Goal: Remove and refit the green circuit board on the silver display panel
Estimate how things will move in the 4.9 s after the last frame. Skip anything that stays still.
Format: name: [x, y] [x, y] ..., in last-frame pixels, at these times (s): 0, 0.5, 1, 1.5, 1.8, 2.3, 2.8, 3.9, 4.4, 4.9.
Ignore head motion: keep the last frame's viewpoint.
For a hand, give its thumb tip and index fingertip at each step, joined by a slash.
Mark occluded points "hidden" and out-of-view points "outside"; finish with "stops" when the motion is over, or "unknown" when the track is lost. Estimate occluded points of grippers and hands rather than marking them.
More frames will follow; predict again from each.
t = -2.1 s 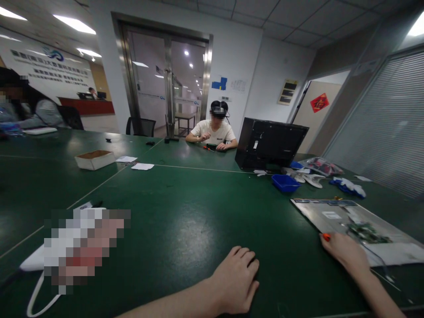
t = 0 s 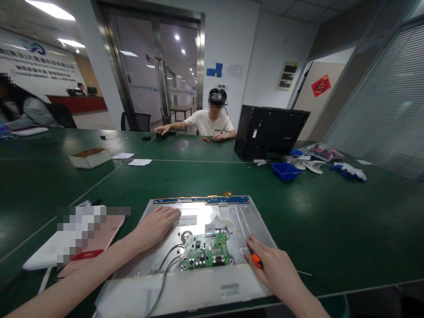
orange-handled screwdriver: [257, 261] [240, 232] [239, 229] [239, 228] [238, 226] [233, 225] [194, 221] [222, 247] [227, 252] [229, 257]
left hand: [173, 221]/[182, 216] [173, 231]/[177, 229] [178, 234]/[180, 237] [173, 236]/[175, 236] [174, 247]/[175, 249] [179, 251]/[184, 255] [179, 251]/[183, 255] [181, 254]/[186, 255] [178, 233]/[179, 236] [187, 225]/[188, 223]
right hand: [249, 255]/[245, 243] [234, 237]/[224, 224] [234, 232]/[229, 233] [237, 231]/[233, 233] [236, 229]/[230, 229] [231, 228]/[228, 230] [197, 225]/[192, 226] [221, 249]/[207, 242] [228, 252]/[213, 246] unknown

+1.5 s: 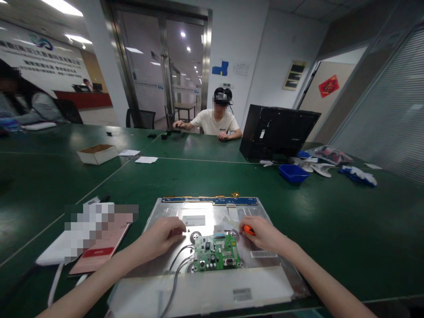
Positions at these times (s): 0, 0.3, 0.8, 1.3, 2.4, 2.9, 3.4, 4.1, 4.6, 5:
green circuit board: [216, 253] [216, 253] [216, 253] [216, 253] [216, 254] [216, 253] [216, 253] [216, 253] [215, 235] [215, 242]
orange-handled screwdriver: [248, 230] [248, 228] [243, 227] [203, 222] [232, 249] [238, 254] [240, 260] [242, 269] [243, 244] [248, 249]
left hand: [183, 236]/[185, 236] [184, 248]/[185, 250] [189, 252]/[195, 255] [189, 252]/[193, 256] [191, 255]/[196, 256] [188, 233]/[189, 236] [196, 225]/[197, 223] [196, 265]/[203, 245] [200, 237]/[200, 243] [198, 248]/[203, 240]
right hand: [247, 233]/[242, 235] [246, 231]/[240, 231] [241, 229]/[237, 232] [206, 225]/[201, 226] [231, 251]/[217, 244] [239, 255]/[223, 248] unknown

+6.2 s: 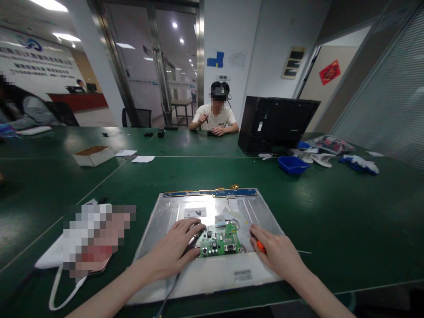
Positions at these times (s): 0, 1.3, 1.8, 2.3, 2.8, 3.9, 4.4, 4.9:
silver display panel: [211, 236] [217, 226] stops
green circuit board: [219, 240] [223, 229] stops
orange-handled screwdriver: [260, 246] [245, 199] [245, 200] [243, 200] [221, 187] [212, 194] stops
left hand: [198, 249]/[207, 227] [200, 208]/[203, 208] [199, 210]/[199, 212] [203, 213]/[205, 215] [202, 216]/[204, 216] [204, 216]/[205, 218] [202, 218]/[206, 219] [202, 220]/[206, 217]
right hand: [255, 241]/[249, 229] [251, 183]/[241, 192] [251, 184]/[240, 193] [249, 183]/[239, 193] [218, 171]/[219, 182] [205, 187]/[210, 193] [208, 193]/[213, 191] [206, 198]/[211, 191]

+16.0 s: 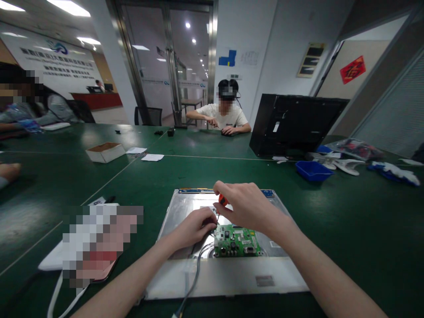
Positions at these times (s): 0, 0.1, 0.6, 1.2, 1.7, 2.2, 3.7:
orange-handled screwdriver: [222, 202] [222, 202] [221, 203] [222, 203] [222, 203] [224, 199] [232, 192]
left hand: [214, 225]/[216, 226] [214, 226]/[216, 226] [214, 225]/[216, 226] [215, 226]/[217, 227] [215, 226]/[216, 226] [213, 227]/[215, 227] [207, 215]/[212, 218]
right hand: [219, 204]/[219, 198] [219, 204]/[219, 198] [220, 206]/[219, 200] [218, 206]/[220, 199] [218, 206]/[218, 197] [223, 201]/[220, 193] [231, 192]/[230, 184]

